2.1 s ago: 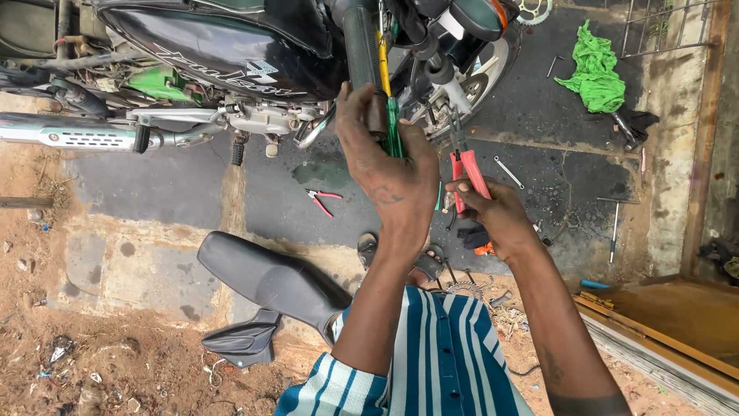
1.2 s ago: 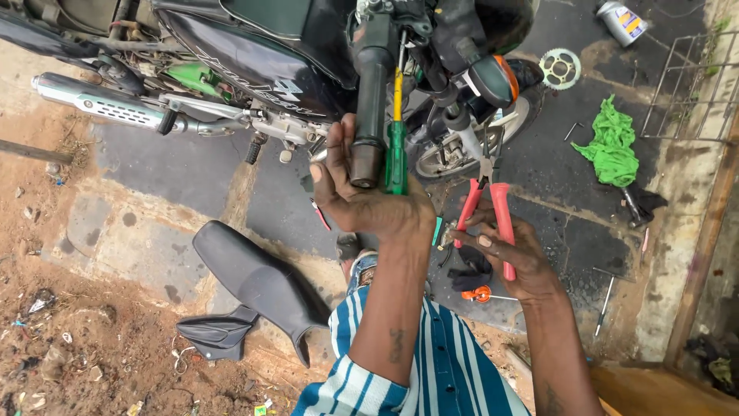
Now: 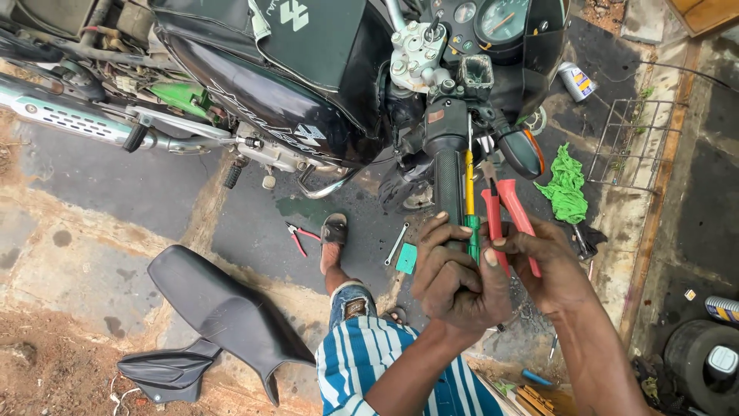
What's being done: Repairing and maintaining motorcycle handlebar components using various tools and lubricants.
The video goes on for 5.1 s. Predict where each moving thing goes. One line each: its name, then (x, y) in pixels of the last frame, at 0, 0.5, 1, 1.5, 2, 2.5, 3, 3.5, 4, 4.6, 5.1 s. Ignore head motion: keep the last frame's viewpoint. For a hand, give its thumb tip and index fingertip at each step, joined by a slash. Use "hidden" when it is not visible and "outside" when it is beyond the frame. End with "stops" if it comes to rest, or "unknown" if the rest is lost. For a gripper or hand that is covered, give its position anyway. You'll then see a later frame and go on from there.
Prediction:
green and yellow screwdriver: (470, 194) (497, 209) (507, 211) (509, 246) (503, 245) (486, 219) (481, 212) (491, 205) (499, 213) (497, 207) (494, 205)
large red-handled circlip pliers: (500, 202) (497, 199) (515, 218) (507, 225) (492, 205) (493, 197) (490, 196) (493, 191) (489, 189) (490, 187) (496, 186)
left hand: (491, 250)/(475, 286) (512, 267)/(489, 298) (526, 272)/(498, 301) (517, 281)/(494, 317) (518, 288)/(495, 322) (517, 288)/(486, 318) (514, 284)/(486, 311) (517, 269)/(493, 296) (519, 261)/(495, 291) (513, 252)/(491, 285) (515, 253)/(492, 287)
right hand: (507, 241)/(496, 210) (487, 238)/(493, 192) (521, 238)/(494, 223) (505, 232)/(492, 250) (484, 216)/(474, 228) (483, 211)/(472, 227) (483, 208)/(475, 236) (483, 201)/(471, 206) (484, 198)/(483, 193) (486, 200)/(476, 213) (493, 198)/(480, 202)

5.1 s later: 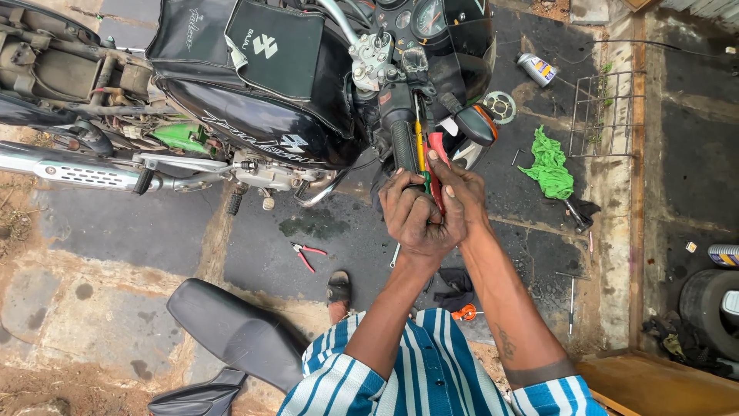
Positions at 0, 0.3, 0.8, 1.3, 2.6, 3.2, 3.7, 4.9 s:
large red-handled circlip pliers: (436, 148) (438, 146) (436, 144) (436, 144) (440, 149) (439, 151) (439, 146) (453, 141)
right hand: (436, 158)/(428, 165) (438, 157)/(427, 162) (441, 158)/(426, 160) (441, 155)/(428, 173) (445, 160)/(432, 160) (442, 160)/(432, 159) (441, 150)/(434, 158) (447, 146)/(449, 158)

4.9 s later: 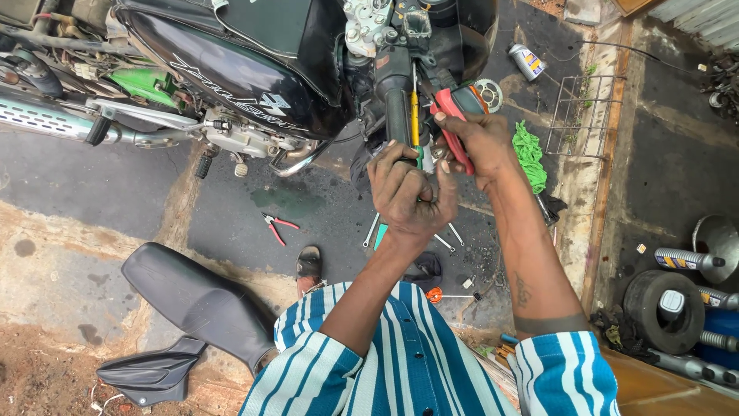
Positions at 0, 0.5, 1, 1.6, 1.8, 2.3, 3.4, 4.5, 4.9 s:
green and yellow screwdriver: (415, 122) (425, 128) (406, 131) (389, 125) (382, 129) (378, 183) (359, 268) stops
large red-handled circlip pliers: (447, 113) (443, 117) (426, 154) (432, 208) (428, 236) (422, 254) (392, 297) (389, 292) (388, 293)
left hand: (443, 160)/(424, 197) (441, 154)/(427, 186) (406, 153)/(371, 148) (388, 142)/(369, 123) (369, 118)/(372, 105) (382, 154)/(385, 159) (349, 240)/(367, 240) stops
right hand: (440, 118)/(440, 132) (435, 134)/(433, 133) (425, 171)/(419, 168) (424, 228)/(420, 222) (423, 254)/(419, 249) (415, 272)/(409, 269) (388, 320)/(405, 281) (383, 317)/(403, 279) (383, 316)/(404, 279)

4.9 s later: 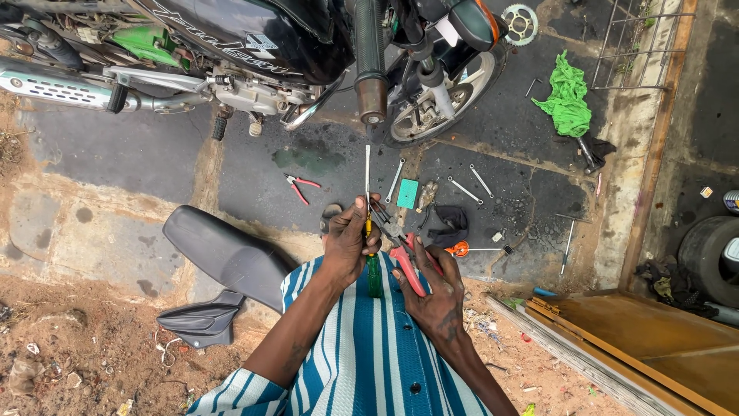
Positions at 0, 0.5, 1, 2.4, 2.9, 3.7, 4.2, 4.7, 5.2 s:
green and yellow screwdriver: (369, 223) (368, 223) (371, 225) (402, 211) (401, 127) (400, 95) (397, 76) (383, 47) (386, 44)
large red-handled circlip pliers: (401, 252) (401, 251) (404, 252) (425, 212) (423, 122) (420, 94) (416, 66) (399, 28) (406, 22)
left hand: (358, 202)/(380, 203) (358, 201)/(379, 203) (364, 205)/(384, 208) (406, 225)/(402, 209) (410, 169)/(401, 140) (406, 136)/(412, 150) (405, 113)/(405, 109) (366, 71)/(338, 58) (373, 71)/(378, 86)
right hand: (396, 275)/(416, 238) (397, 275)/(414, 238) (404, 273)/(417, 235) (417, 220)/(411, 233) (416, 128)/(407, 143) (412, 103)/(402, 122) (414, 66)/(400, 97) (403, 24)/(383, 41) (409, 20)/(387, 34)

